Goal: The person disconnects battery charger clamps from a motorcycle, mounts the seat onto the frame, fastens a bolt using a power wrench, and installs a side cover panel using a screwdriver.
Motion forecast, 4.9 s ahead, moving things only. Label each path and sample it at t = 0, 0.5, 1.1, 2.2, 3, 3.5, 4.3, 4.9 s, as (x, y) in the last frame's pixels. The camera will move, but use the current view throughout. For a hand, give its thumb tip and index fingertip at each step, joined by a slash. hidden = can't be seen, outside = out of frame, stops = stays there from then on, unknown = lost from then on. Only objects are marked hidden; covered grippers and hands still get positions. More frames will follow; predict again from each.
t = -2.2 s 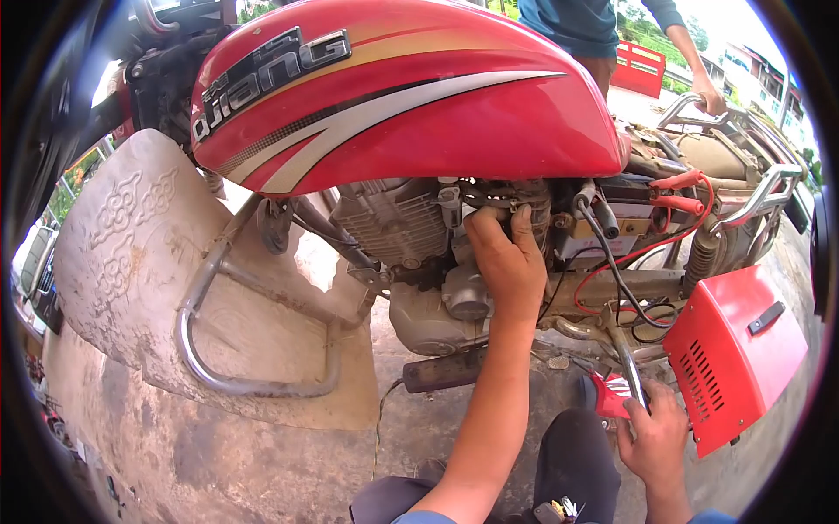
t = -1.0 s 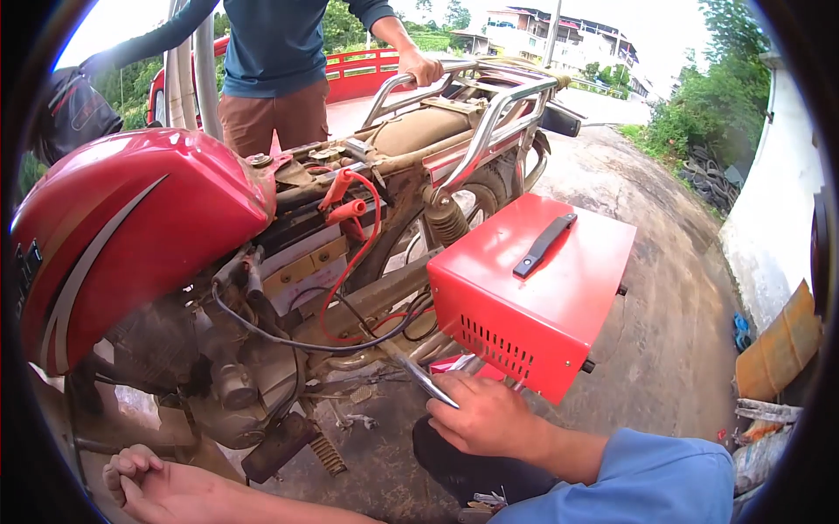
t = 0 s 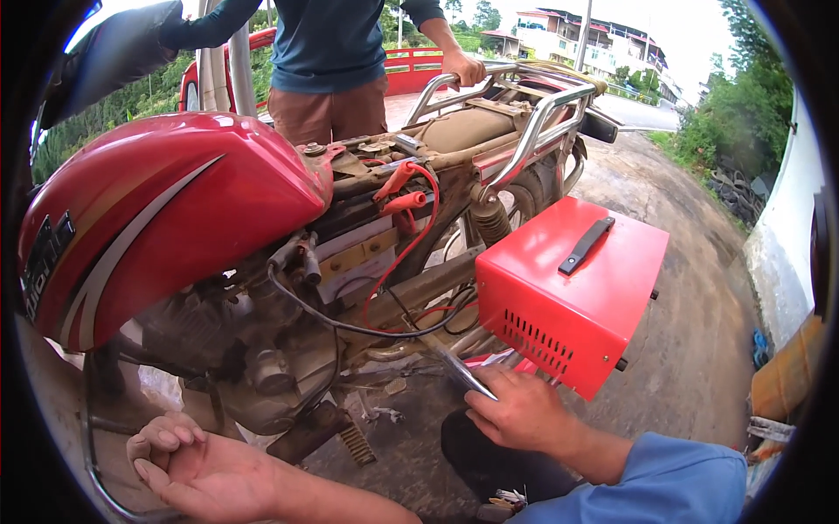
left hand: (142, 459)/(144, 434) (147, 435)/(139, 409) (142, 423)/(141, 404) (148, 416)/(140, 394) (147, 411)/(140, 388) (149, 408)/(144, 387) stops

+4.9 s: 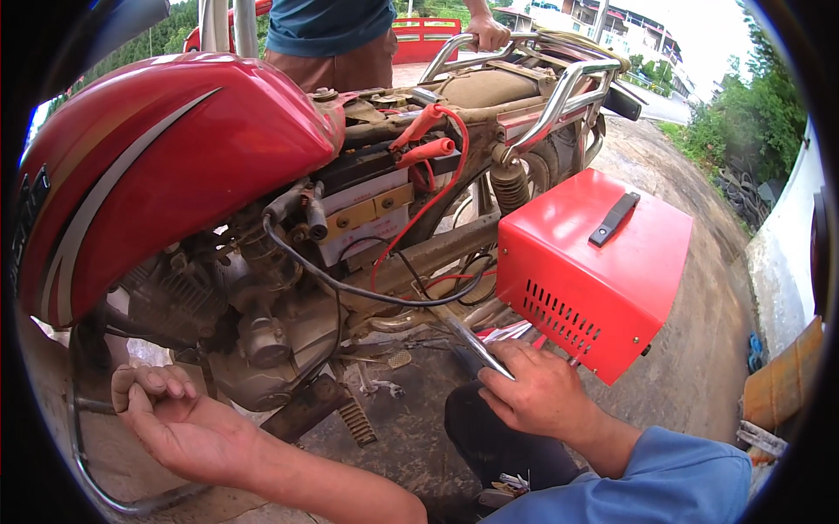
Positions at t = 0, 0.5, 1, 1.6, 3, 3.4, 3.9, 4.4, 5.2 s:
left hand: (131, 385)/(129, 365) (134, 421)/(127, 393) (415, 433)/(437, 413) unknown
right hand: (489, 391)/(496, 376) (487, 410)/(490, 386) (479, 407)/(480, 381) (778, 298)/(756, 294) unknown

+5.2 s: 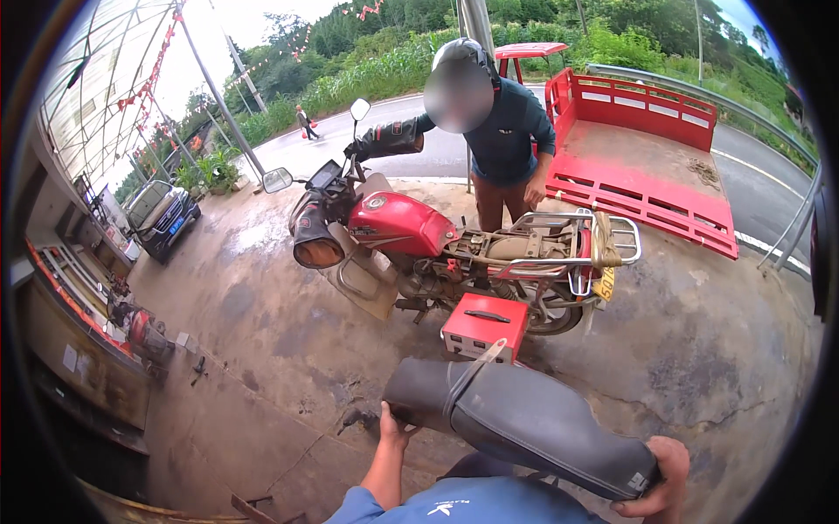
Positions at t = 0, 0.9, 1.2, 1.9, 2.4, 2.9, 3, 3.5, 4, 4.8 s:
black motorcycle seat: (519, 418) (507, 315) (498, 296) (465, 290) (455, 283) (429, 263) (428, 264) (475, 294) (509, 258) (527, 212)
left hand: (381, 402)/(398, 399) (366, 294)/(357, 313) (388, 231)/(379, 245) (405, 211)/(398, 222) (409, 216)/(400, 227) (405, 216)/(398, 227) (406, 217)/(398, 228) (418, 225)/(409, 235) (479, 257)/(466, 268) (588, 230)/(563, 229)
right hand: (613, 501)/(641, 453) (634, 270)/(621, 249) (617, 238)/(596, 237) (599, 223)/(591, 226) (594, 221)/(587, 224) (596, 206)/(591, 211) (596, 208)/(588, 214) (591, 235)/(593, 234) (581, 224)/(574, 211) (566, 202)/(558, 205)

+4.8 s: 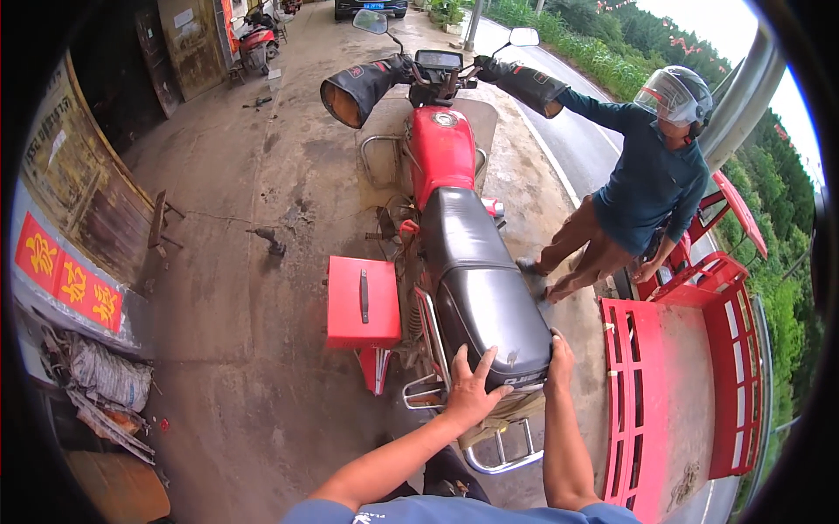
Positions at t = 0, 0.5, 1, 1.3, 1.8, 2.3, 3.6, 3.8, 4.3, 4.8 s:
black motorcycle seat: (478, 279) (475, 285) (472, 281) (475, 283) (487, 280) (497, 285) (466, 267) (466, 265) (457, 264) (459, 263)
red charger clamp: (409, 228) (409, 228) (409, 228) (409, 228) (411, 223) (414, 219) (422, 222) (400, 222) (383, 253) (388, 250)
left hand: (510, 387)/(492, 347) (506, 386)/(488, 354) (506, 380)/(486, 348) (475, 383)/(459, 353) (425, 217)/(416, 229) (409, 215)/(414, 224) (426, 222)/(421, 226) (395, 224)/(405, 233) (390, 253)/(382, 256) (393, 257)/(381, 252)
right hand: (556, 338)/(551, 329) (546, 348)/(546, 335) (550, 341)/(546, 327) (545, 354)/(547, 341) (545, 361)/(549, 353) (547, 360)/(552, 353) (486, 346)/(499, 325) (464, 351)/(470, 328) (464, 347)/(471, 317) (466, 332)/(486, 296)

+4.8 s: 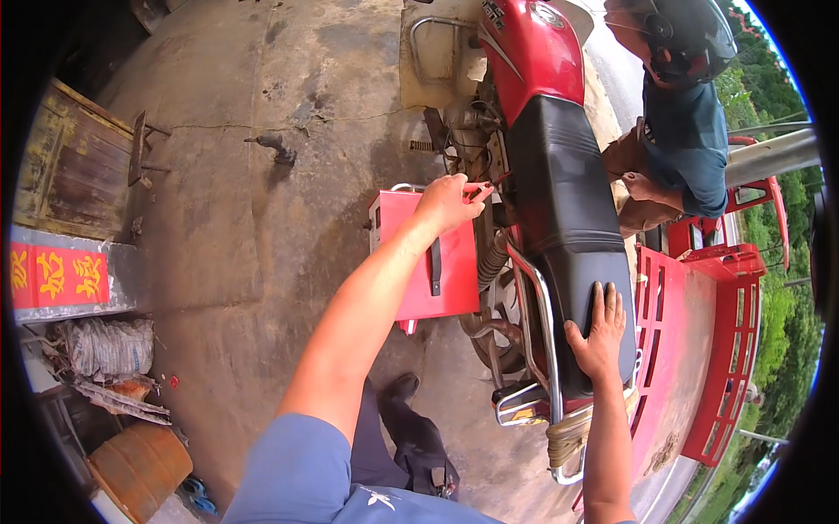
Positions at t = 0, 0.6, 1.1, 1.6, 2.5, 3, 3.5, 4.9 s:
red charger clamp: (476, 193) (494, 164) (499, 161) (503, 163) (504, 166) (505, 164) (503, 163) (511, 171)
left hand: (482, 203)/(462, 193) (488, 175)/(490, 165) (494, 172)/(496, 161) (496, 176)/(496, 165) (496, 182)/(495, 170) (494, 183)/(491, 173) (498, 177)/(492, 168) (487, 193)/(492, 182)
right hand: (572, 327)/(604, 285) (577, 267)/(610, 240) (573, 262)/(610, 242) stops

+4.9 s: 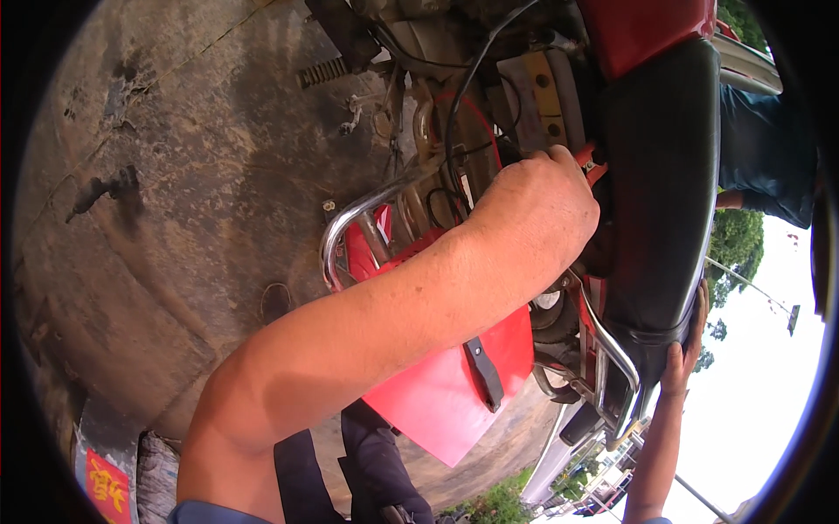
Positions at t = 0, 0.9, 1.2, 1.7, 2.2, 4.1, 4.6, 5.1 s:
left hand: (541, 215)/(546, 183) (530, 212)/(537, 189) (534, 213)/(541, 190) (533, 203)/(538, 182) (542, 202)/(546, 172) (569, 190)/(572, 184) (551, 196)/(566, 164) (548, 197)/(567, 150)

